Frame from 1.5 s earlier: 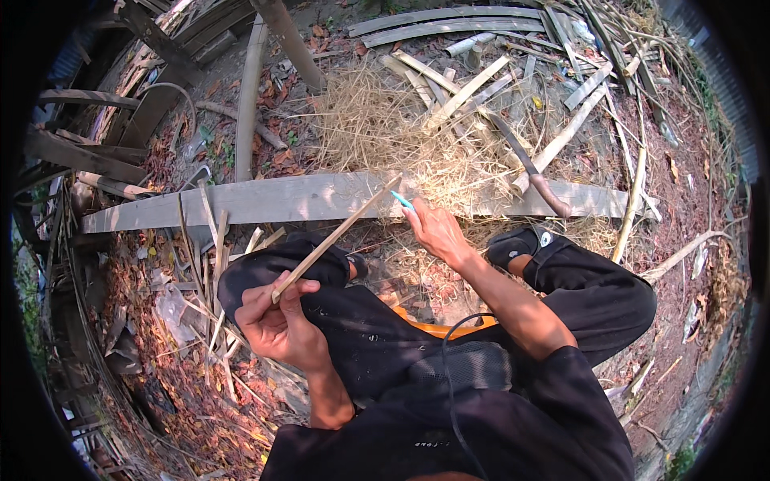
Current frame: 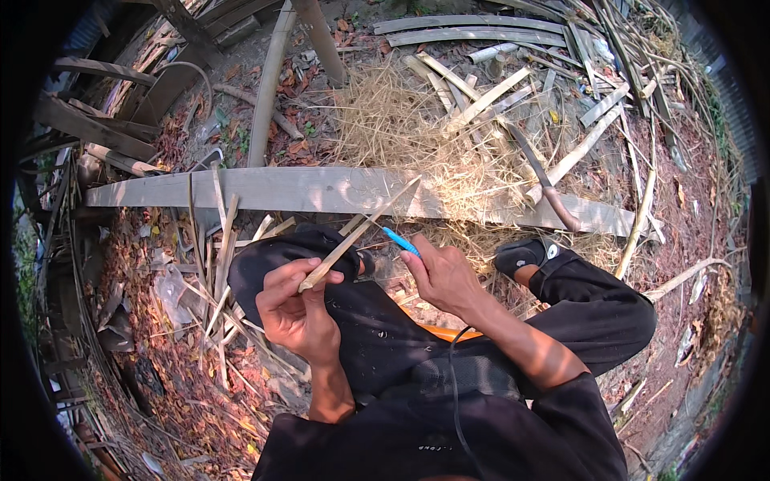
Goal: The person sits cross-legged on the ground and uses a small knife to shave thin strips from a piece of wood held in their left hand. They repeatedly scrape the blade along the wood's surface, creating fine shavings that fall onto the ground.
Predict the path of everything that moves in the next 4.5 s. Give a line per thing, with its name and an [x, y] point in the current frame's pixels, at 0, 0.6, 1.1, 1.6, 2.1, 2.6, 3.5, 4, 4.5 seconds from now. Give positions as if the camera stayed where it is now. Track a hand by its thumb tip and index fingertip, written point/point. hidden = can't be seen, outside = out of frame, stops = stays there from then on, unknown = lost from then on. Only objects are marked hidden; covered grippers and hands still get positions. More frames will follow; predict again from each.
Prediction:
small blue-handled knife: [395, 237] [410, 220] [438, 199] [424, 195] [409, 230] [421, 220] [437, 207] [375, 251] [341, 278]
left hand: [315, 277]/[292, 276] [314, 275]/[292, 274] [314, 275]/[292, 274] [318, 280]/[301, 273] [321, 277]/[315, 272] [315, 274]/[317, 274] [312, 270]/[310, 267] stops
right hand: [410, 248]/[423, 248] [422, 229]/[434, 232] [437, 210]/[446, 210] [430, 214]/[437, 216] [413, 243]/[429, 255] [421, 233]/[433, 248] [436, 209]/[442, 230] [375, 277]/[390, 276] [346, 296]/[374, 295]

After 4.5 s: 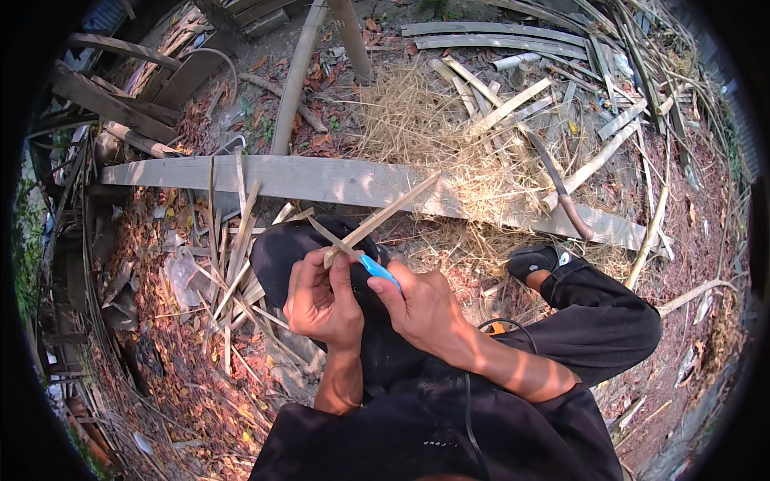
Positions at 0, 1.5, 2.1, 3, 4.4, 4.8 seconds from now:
thin bamboo strip: [381, 216] [384, 219] [387, 216] [407, 224] [408, 220] [392, 218]
small blue-handled knife: [366, 262] [433, 226] [405, 241] [441, 227] [443, 217] [404, 214]
left hand: [334, 252]/[331, 246] [355, 245]/[345, 232] [333, 249]/[326, 236] [346, 249]/[339, 232] [352, 244]/[349, 227] [342, 252]/[337, 233]
right hand: [370, 280]/[396, 282] [427, 243]/[439, 259] [405, 257]/[421, 264] [433, 236]/[448, 255] [440, 227]/[452, 253] [409, 232]/[426, 250]

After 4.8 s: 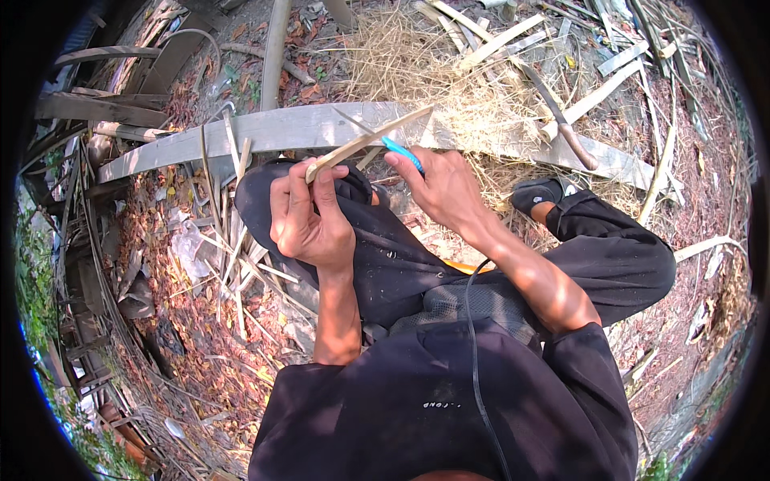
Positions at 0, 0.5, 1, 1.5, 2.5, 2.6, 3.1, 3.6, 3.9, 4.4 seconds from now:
thin bamboo strip: [368, 139] [380, 141] [384, 142] [388, 128] [383, 143] [381, 146] [375, 147] [369, 143] stops
small blue-handled knife: [389, 143] [399, 164] [430, 145] [425, 149] [417, 157] [432, 147] [372, 191] [390, 146] [384, 159] [403, 149]
left hand: [320, 179]/[312, 160] [329, 174]/[319, 157] [325, 177]/[313, 156] [330, 171]/[323, 156] [311, 197]/[298, 173] [310, 198]/[302, 175] [318, 200]/[303, 177] [304, 187]/[299, 168] [306, 185]/[306, 171] [308, 181]/[301, 163]
right hand: [395, 159]/[417, 179] [401, 174]/[421, 198] [426, 154]/[441, 179] [432, 157]/[440, 172] [420, 165]/[431, 187] [428, 159]/[439, 183] [394, 193]/[405, 206] [399, 158]/[410, 180] [402, 166]/[420, 189] [407, 160]/[421, 175]

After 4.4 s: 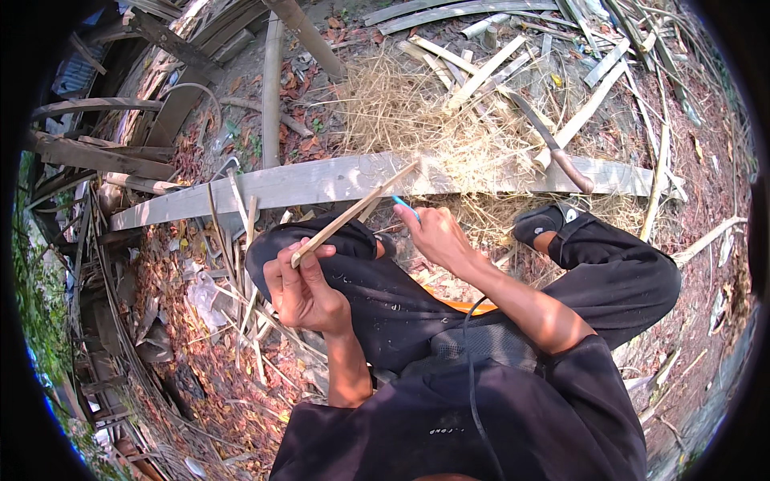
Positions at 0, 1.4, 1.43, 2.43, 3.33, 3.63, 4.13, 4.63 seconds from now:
thin bamboo strip: [355, 210] [365, 216] [363, 219] [363, 209] [363, 212] [358, 212] [379, 219] [380, 214]
small blue-handled knife: [397, 201] [389, 209] [388, 209] [412, 184] [415, 179] [390, 194] [433, 174] [421, 191]
left hand: [306, 250]/[297, 235] [319, 251]/[311, 238] [318, 252]/[310, 239] [324, 233]/[319, 221] [339, 235]/[338, 213] [298, 260]/[295, 250] [328, 267]/[326, 258] [336, 256]/[329, 246]
right hand: [401, 212]/[417, 223] [391, 223]/[408, 230] [391, 223]/[409, 229] [413, 199]/[431, 212] [418, 189]/[435, 210] [392, 209]/[414, 214] [436, 188]/[449, 207] [426, 203]/[436, 219]

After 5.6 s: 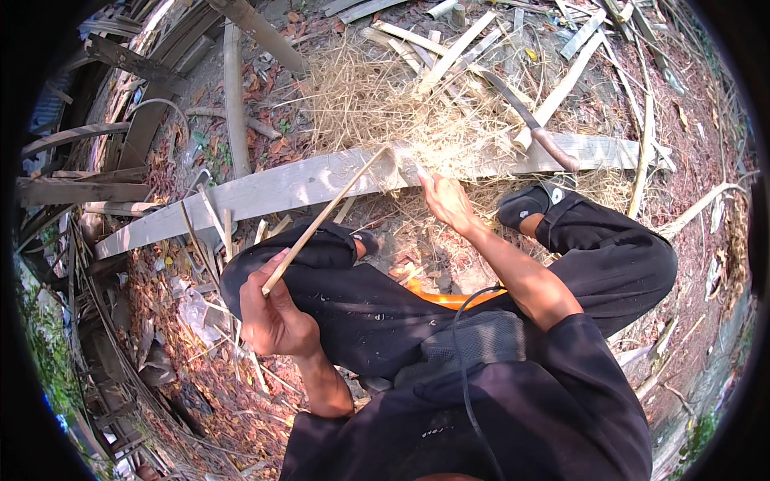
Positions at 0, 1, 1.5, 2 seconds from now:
small blue-handled knife: [419, 170] [397, 164] [400, 171] [373, 165]
left hand: [270, 272]/[271, 261] [316, 215]/[307, 202] [285, 266]/[279, 257] [261, 267]/[265, 261]
right hand: [421, 177]/[432, 183] [404, 173]/[408, 176] [403, 181]/[409, 186] [390, 172]/[405, 178]

